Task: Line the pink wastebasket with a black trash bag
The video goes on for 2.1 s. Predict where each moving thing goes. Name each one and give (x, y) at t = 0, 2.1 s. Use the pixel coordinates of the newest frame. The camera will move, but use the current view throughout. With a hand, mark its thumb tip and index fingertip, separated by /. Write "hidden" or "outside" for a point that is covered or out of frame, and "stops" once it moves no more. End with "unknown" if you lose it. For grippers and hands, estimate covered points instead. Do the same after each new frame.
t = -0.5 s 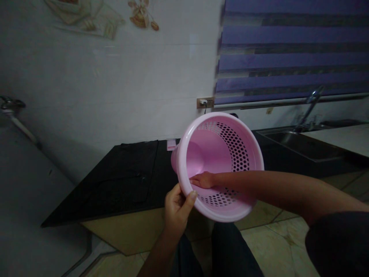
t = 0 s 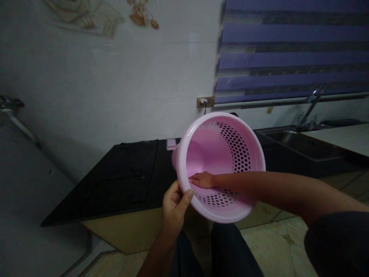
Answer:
left hand: (191, 188)/(191, 178) (193, 188)/(197, 188)

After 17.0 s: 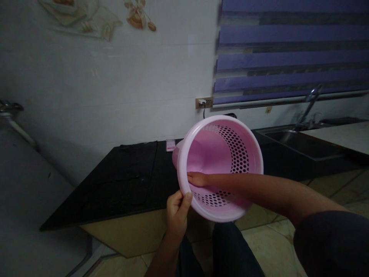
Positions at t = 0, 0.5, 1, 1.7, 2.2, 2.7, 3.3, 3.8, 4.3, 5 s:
left hand: (189, 191)/(192, 200) (189, 192)/(194, 200) (190, 191)/(194, 199) (189, 191)/(192, 199) (189, 191)/(192, 197) (189, 191)/(193, 197) (188, 191)/(191, 198) (188, 191)/(192, 197) (188, 190)/(191, 196) (188, 188)/(191, 188)
right hand: (182, 175)/(181, 178) (183, 176)/(182, 177) (185, 177)/(184, 176) (186, 177)/(185, 176) (187, 178)/(185, 176) (188, 178)/(187, 175) (189, 178)/(189, 176) stops

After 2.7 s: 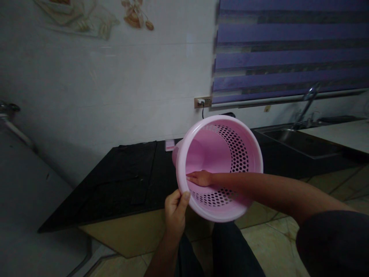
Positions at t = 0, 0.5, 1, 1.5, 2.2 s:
left hand: (188, 191)/(192, 197) (187, 191)/(190, 197) (187, 191)/(191, 197) (187, 190)/(189, 196) (186, 187)/(190, 187)

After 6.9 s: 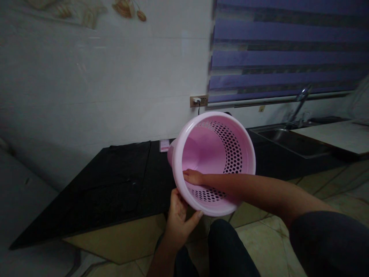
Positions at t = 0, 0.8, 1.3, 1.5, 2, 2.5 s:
left hand: (201, 208)/(184, 187) (199, 206)/(183, 190) (198, 206)/(183, 191) (198, 206)/(183, 190) (198, 203)/(190, 192) (196, 200)/(195, 194)

